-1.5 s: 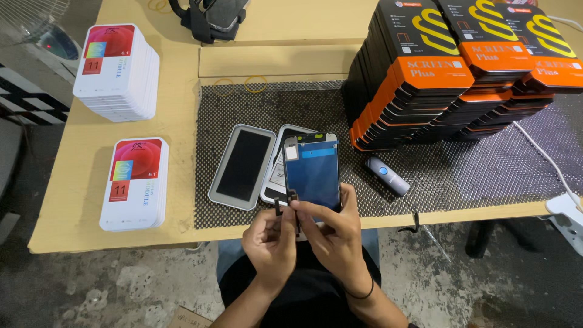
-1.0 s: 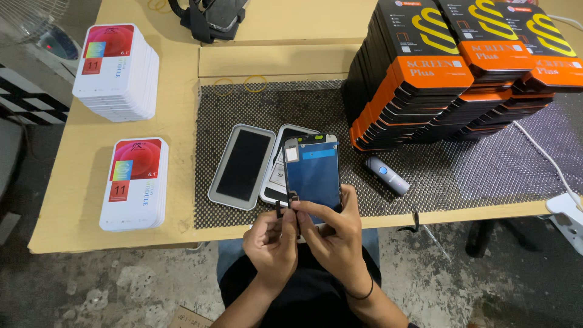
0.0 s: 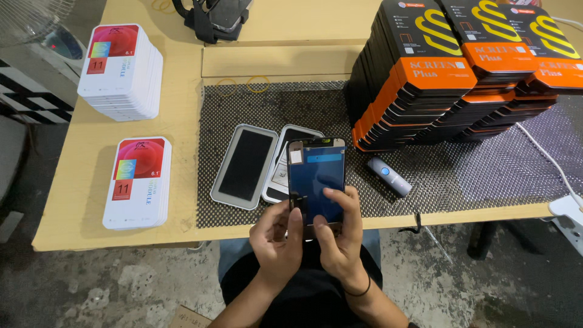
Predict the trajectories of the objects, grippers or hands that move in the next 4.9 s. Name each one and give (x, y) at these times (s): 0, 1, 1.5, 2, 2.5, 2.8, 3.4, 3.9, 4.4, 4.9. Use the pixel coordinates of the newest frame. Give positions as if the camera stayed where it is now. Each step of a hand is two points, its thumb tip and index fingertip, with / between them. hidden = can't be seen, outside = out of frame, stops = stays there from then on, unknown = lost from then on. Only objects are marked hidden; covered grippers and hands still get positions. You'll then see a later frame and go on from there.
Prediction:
phone screen assembly with blue backing film: (316, 185) (331, 187) (316, 192) (324, 189) (307, 182) (287, 171) (284, 170) (288, 173) (292, 165) (279, 164)
left hand: (297, 214)/(300, 204) (293, 214)/(283, 190) (290, 229)/(292, 210) (317, 231)/(305, 213) (314, 223)/(297, 204) (299, 217)/(271, 192) (294, 211)/(271, 190) (296, 216)/(276, 192) (280, 210)/(273, 184) (275, 209)/(268, 182)
right hand: (319, 219)/(322, 196) (335, 201)/(327, 194) (341, 210)/(333, 180) (349, 153)/(348, 133) (335, 183)/(331, 183) (368, 211)/(371, 210) (386, 233)/(382, 230) (382, 237)/(381, 237) (263, 302)/(257, 296) (227, 293)/(223, 293)

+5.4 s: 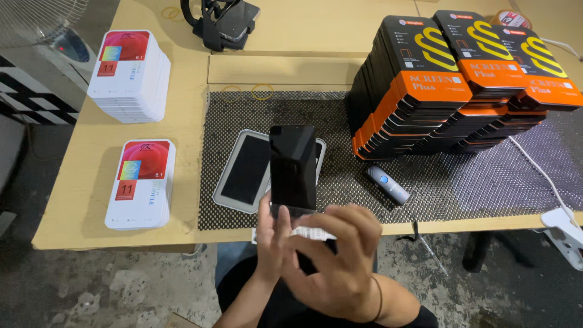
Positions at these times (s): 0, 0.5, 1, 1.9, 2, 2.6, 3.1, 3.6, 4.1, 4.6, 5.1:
phone screen assembly with blue backing film: (293, 171) (326, 186) (299, 176) (318, 182) (322, 184) (329, 192) (323, 193) (317, 193) (312, 193) (311, 196) (309, 200)
left hand: (281, 209)/(281, 187) (307, 222)/(308, 199) (284, 212)/(282, 195) (293, 218)/(297, 197) (297, 220)/(302, 200) (305, 224)/(311, 204) (295, 225)/(301, 202) (312, 218)/(303, 212) (299, 211)/(288, 236) (312, 218)/(304, 218) (295, 212)/(288, 230)
right hand: (282, 239)/(288, 245) (351, 154)/(350, 156) (352, 204)/(352, 201) (320, 208)/(330, 212) (328, 197)/(325, 195) (363, 159)/(353, 148) (332, 211)/(323, 202) (322, 214)/(326, 218) (321, 217)/(322, 219) stops

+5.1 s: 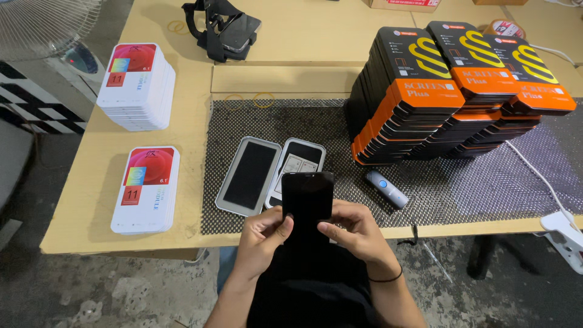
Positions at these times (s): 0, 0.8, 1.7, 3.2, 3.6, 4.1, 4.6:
phone screen assembly with blue backing film: (307, 206) (301, 208) (296, 217) (319, 190) (316, 200) (317, 200) (321, 199)
left hand: (293, 217)/(287, 235) (283, 212)/(270, 234) (287, 217)/(287, 208) (320, 240)/(315, 205) (304, 233)/(300, 209) (290, 214)/(290, 230) (286, 217)/(280, 241)
right hand: (319, 226)/(317, 224) (314, 228)/(316, 232) (312, 240)/(324, 248) (316, 234)/(321, 200) (324, 216)/(318, 205) (319, 217)/(329, 230) (330, 213)/(325, 193)

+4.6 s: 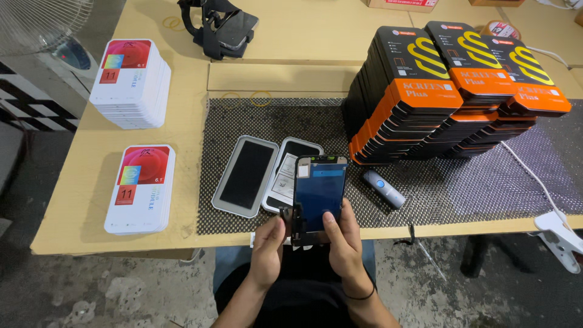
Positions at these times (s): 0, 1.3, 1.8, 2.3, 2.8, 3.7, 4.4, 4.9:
phone screen assembly with blue backing film: (319, 200) (318, 200) (316, 201) (316, 201) (313, 202) (304, 199) (310, 201) (283, 192)
left hand: (283, 218)/(277, 242) (301, 233)/(308, 216) (289, 224)/(299, 240) (301, 226)/(309, 219) (298, 224)/(304, 215) (294, 220)/(293, 214) (283, 220)/(296, 229) (279, 219)/(275, 204)
right hand: (328, 214)/(323, 194) (304, 221)/(320, 202) (303, 221)/(319, 202) (306, 222)/(319, 202) (306, 220)/(315, 200) (307, 221)/(306, 210) (315, 219)/(314, 210) (344, 216)/(333, 195)

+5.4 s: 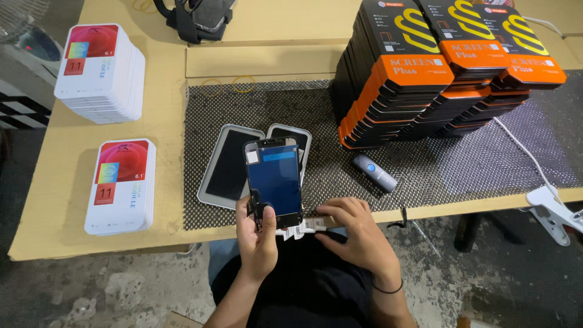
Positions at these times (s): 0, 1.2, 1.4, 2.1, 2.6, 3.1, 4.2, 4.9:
phone screen assembly with blue backing film: (274, 182) (280, 186) (294, 192) (303, 197) (315, 202) (319, 204) (291, 196) (300, 195)
small white barcode sticker: (316, 223) (342, 212) (363, 190) (347, 192) (378, 167) (375, 189) (327, 264) (338, 208)
left hand: (268, 210)/(263, 194) (271, 212)/(269, 197) (281, 216)/(278, 200) (290, 222)/(287, 203) (301, 227)/(295, 210) (306, 231)/(302, 218) (288, 231)/(262, 204) (295, 228)/(295, 218)
right hand: (317, 235)/(317, 222) (338, 219)/(335, 206) (359, 200)/(376, 175) (357, 205)/(343, 194) (343, 189)/(378, 174) (347, 186)/(366, 200) (312, 251)/(328, 270) (355, 219)/(346, 194)

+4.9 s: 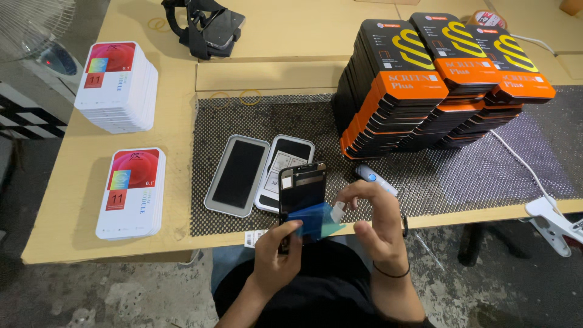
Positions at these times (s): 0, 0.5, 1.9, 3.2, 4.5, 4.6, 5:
phone screen assembly with blue backing film: (302, 202) (303, 206) (298, 209) (328, 219) (302, 223) (302, 223) (295, 202)
small white barcode sticker: (338, 211) (314, 204) (303, 201) (333, 216) (308, 216) (309, 217) (304, 190)
left hand: (297, 235)/(297, 225) (298, 235)/(301, 225) (293, 235)/(293, 227) (311, 247)/(318, 238) (291, 224)/(283, 240) (290, 224)/(285, 240) (273, 219)/(270, 200)
right hand: (355, 222)/(346, 200) (308, 209)/(314, 185) (315, 201)/(322, 173) (316, 222)/(331, 186) (323, 207)/(320, 212) (325, 206)/(319, 215) (313, 214)/(308, 184)

